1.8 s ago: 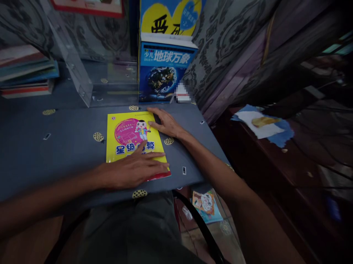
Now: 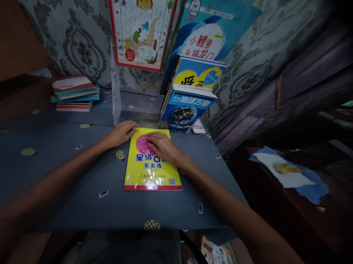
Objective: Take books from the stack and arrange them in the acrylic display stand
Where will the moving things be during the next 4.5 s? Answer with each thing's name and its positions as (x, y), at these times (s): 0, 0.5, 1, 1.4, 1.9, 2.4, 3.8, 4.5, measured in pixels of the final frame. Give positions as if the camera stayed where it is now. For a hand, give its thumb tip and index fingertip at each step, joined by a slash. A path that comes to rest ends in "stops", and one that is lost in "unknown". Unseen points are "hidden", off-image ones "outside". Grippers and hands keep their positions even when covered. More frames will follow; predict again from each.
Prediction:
left hand: (136, 131)/(140, 130) (135, 134)/(138, 133) (135, 134)/(138, 133) (135, 134)/(138, 133) (135, 135)/(138, 133) (150, 136)/(155, 135) (140, 152)/(143, 144) (135, 150)/(138, 142)
right hand: (147, 143)/(143, 140) (130, 168)/(123, 166) (129, 204)/(120, 196) (169, 203)/(159, 187) (183, 199)/(173, 188) (186, 199)/(177, 189) (183, 189)/(175, 183) (159, 141)/(163, 134)

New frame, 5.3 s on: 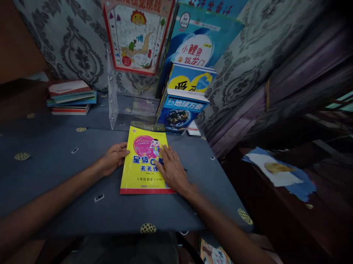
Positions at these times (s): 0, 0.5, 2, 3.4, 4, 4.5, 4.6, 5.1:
yellow math workbook: (147, 158) (147, 157) (145, 146) (141, 115) outside outside stops
left hand: (134, 151)/(135, 144) (133, 149)/(137, 141) (121, 144)/(131, 136) (115, 118)/(122, 110) outside outside outside outside
right hand: (154, 161)/(157, 149) (161, 157)/(163, 145) (165, 147)/(157, 142) (163, 122)/(161, 121) outside/(169, 3) outside outside (170, 3)/outside

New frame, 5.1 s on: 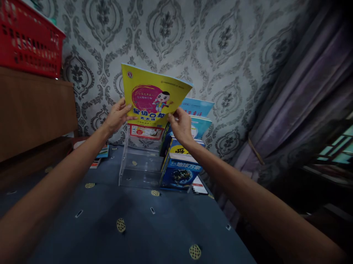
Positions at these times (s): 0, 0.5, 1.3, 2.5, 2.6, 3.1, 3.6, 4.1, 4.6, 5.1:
yellow math workbook: (152, 104) (154, 105) (150, 103) (151, 101) (150, 101) (150, 100) (150, 105) (150, 110) (148, 114) (148, 114)
left hand: (133, 106)/(135, 100) (135, 106)/(136, 102) (131, 107)/(133, 102) (134, 108)/(136, 106) (134, 108)/(135, 107) (134, 107)/(136, 103) (133, 113)/(136, 109) (135, 116)/(138, 114) (134, 120)/(133, 111) (135, 118)/(136, 117)

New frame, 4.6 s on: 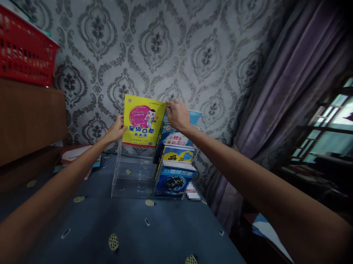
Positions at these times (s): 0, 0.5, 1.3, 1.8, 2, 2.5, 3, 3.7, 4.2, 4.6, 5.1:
red-brown and white picture puzzle book: (76, 153) (76, 153) (76, 153) (76, 153) (76, 153) (76, 153) (76, 153) (76, 153) (81, 157) (75, 170) (75, 204)
left hand: (128, 128)/(127, 119) (128, 127)/(129, 125) (129, 127)/(130, 124) (128, 126)/(127, 126) (127, 126)/(127, 126) (130, 123)/(127, 126) (111, 135)/(112, 134) (82, 163)/(82, 158) (73, 167)/(78, 164) (72, 185)/(79, 179) (77, 225)/(81, 224)
right hand: (169, 107)/(164, 103) (168, 102)/(162, 102) (172, 100)/(166, 97) (154, 178)/(142, 174) (148, 199)/(136, 198) (141, 224)/(131, 223) (142, 221)/(133, 220) (140, 218)/(131, 219) stops

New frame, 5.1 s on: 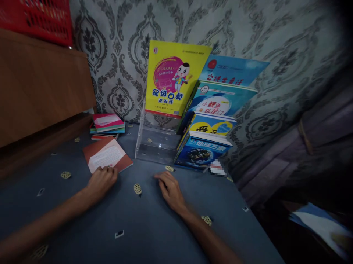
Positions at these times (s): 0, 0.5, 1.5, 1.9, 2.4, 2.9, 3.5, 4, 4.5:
red-brown and white picture puzzle book: (107, 157) (126, 169) (163, 195) (164, 194) (162, 196) stops
right hand: (160, 179)/(151, 178) (160, 179)/(151, 179) (146, 196)/(141, 193) (136, 216)/(128, 218) (135, 188)/(129, 185) (136, 184)/(132, 177) (173, 184)/(169, 175) (189, 185)/(180, 178) (189, 186)/(180, 178)

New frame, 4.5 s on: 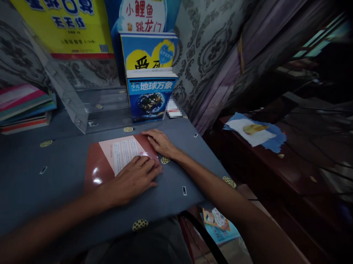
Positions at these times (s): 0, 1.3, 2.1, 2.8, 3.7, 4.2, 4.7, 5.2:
red-brown and white picture puzzle book: (121, 160) (123, 159) (124, 158) (132, 164) (115, 137) (110, 127) (113, 128) (114, 127)
left hand: (159, 182)/(161, 169) (135, 186)/(140, 156) (128, 179)/(140, 167) (130, 179)/(139, 168) (91, 146)/(107, 141) (105, 147)/(108, 136) stops
right hand: (148, 138)/(139, 134) (142, 145)/(139, 136) (144, 145)/(142, 138) (147, 140)/(157, 150) unknown

